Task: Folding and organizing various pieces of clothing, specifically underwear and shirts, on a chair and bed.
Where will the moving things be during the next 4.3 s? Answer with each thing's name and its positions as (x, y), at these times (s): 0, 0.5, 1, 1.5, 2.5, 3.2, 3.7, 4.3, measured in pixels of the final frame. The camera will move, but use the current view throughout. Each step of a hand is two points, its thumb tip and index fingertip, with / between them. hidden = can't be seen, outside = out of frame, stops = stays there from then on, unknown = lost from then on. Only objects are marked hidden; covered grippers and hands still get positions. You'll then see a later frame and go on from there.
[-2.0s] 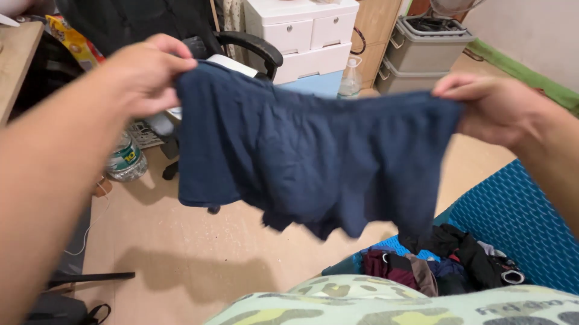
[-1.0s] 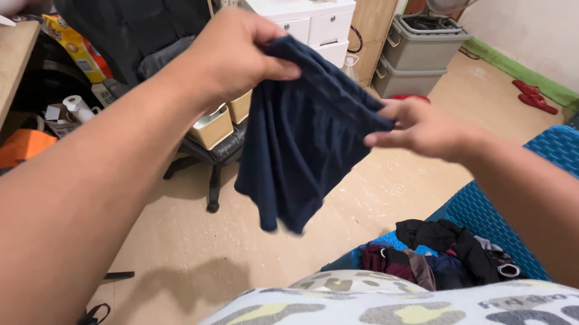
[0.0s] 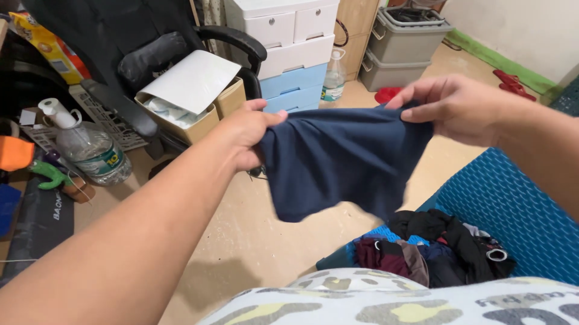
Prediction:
slate blue boxer briefs: (344, 158) (301, 189) (319, 147) (333, 172) (347, 155) (359, 251) (410, 248) (389, 268)
left hand: (289, 117)/(275, 102) (297, 155)/(294, 142) (323, 79)/(334, 49) (286, 155)/(292, 126) (332, 194)/(333, 150) (353, 212)/(335, 204) (277, 267)/(266, 272) (311, 278)/(303, 272)
right hand: (406, 120)/(386, 104) (385, 177)/(366, 149) (382, 138)/(358, 133) (372, 155)/(359, 133) (341, 133)/(343, 143) (383, 244)/(387, 211) (424, 258)/(430, 244) (389, 278)/(392, 268)

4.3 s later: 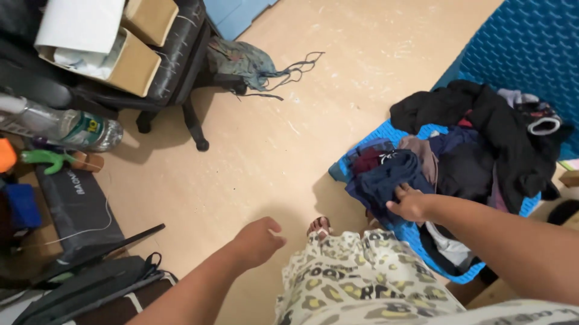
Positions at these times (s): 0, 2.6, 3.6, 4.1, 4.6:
slate blue boxer briefs: (391, 181) (395, 220) stops
black boxer briefs with red waistband: (479, 116) outside (279, 39) (244, 68) (260, 112)
left hand: (283, 241)/(276, 233) outside outside outside outside

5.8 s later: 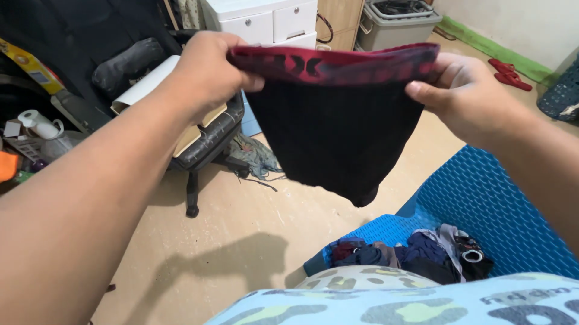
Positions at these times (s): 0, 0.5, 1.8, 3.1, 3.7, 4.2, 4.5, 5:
black boxer briefs with red waistband: (335, 122) (355, 156) (347, 97) (344, 149) (381, 200) (362, 244) (360, 246) (375, 255)
right hand: (408, 88)/(401, 60) (516, 63)/(479, 55) (421, 83)/(421, 52) (358, 123)/(353, 108) (410, 167)/(405, 146) (392, 271)/(393, 245) (379, 276)/(367, 244) (406, 277)/(412, 257)

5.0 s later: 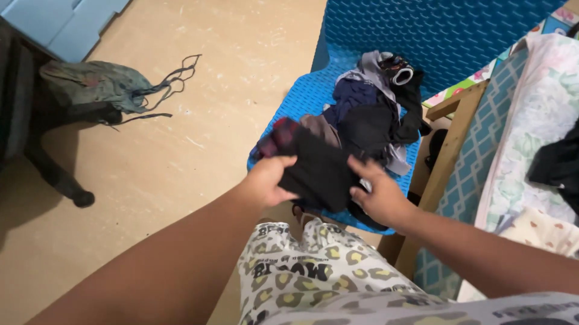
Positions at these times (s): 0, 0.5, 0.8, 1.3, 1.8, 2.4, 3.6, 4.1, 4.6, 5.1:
black boxer briefs with red waistband: (315, 167) (317, 169) (309, 170) (321, 188) stops
indigo perforated underwear: (353, 97) (347, 105) (348, 101) (307, 116) (61, 207) hidden outside outside outside outside
left hand: (296, 155)/(301, 152) (307, 171)/(261, 153) (262, 162)/(232, 160) (271, 105)/(205, 1) unknown
right hand: (356, 181)/(354, 154) (352, 109)/(366, 104) (361, 50)/(356, 56) unknown

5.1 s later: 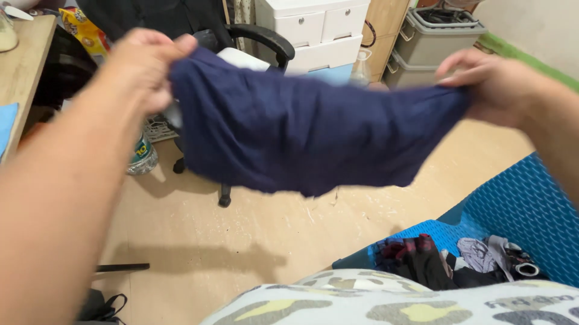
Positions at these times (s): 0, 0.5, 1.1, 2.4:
indigo perforated underwear: (308, 131) (317, 168) (305, 144) (346, 175)
left hand: (196, 43)/(187, 37) (316, 92)/(322, 88) (276, 84)/(272, 69) (295, 136)/(283, 101)
right hand: (448, 78)/(444, 70) (344, 98)/(342, 97) (372, 138)/(364, 123) (402, 144)/(384, 136)

